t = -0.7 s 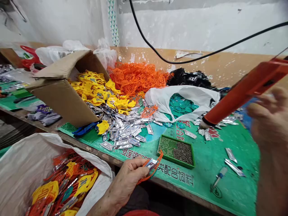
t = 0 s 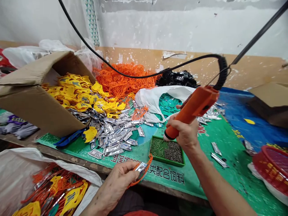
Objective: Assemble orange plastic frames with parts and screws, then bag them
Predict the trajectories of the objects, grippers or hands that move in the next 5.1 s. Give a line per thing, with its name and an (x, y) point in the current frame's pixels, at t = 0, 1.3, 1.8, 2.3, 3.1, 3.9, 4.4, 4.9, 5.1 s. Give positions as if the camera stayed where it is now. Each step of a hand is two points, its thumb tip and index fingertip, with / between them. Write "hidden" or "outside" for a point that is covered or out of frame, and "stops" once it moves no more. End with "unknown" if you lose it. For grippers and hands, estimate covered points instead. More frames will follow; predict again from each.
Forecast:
orange electric screwdriver: (191, 111) (186, 117) (186, 117) (208, 130) (202, 141) (201, 146) (203, 156) (211, 159) (224, 133)
orange plastic frame with silver part: (142, 170) (141, 169) (142, 170) (143, 174) (141, 182) (144, 182) (145, 181) (144, 183) (139, 175)
left hand: (144, 171)/(149, 173) (144, 169)/(147, 170) (145, 171)/(148, 172) (143, 178)/(150, 174) (143, 180)/(146, 176) (145, 186)/(152, 182) (146, 187)/(152, 184) (150, 185)/(153, 186) (143, 175)/(145, 172)
right hand: (169, 120)/(176, 107) (166, 124)/(170, 118) (167, 124)/(170, 117) (178, 137)/(186, 115) (174, 153)/(178, 120) (180, 157)/(183, 137) (170, 166)/(179, 131) (162, 172)/(173, 137) (185, 141)/(193, 117)

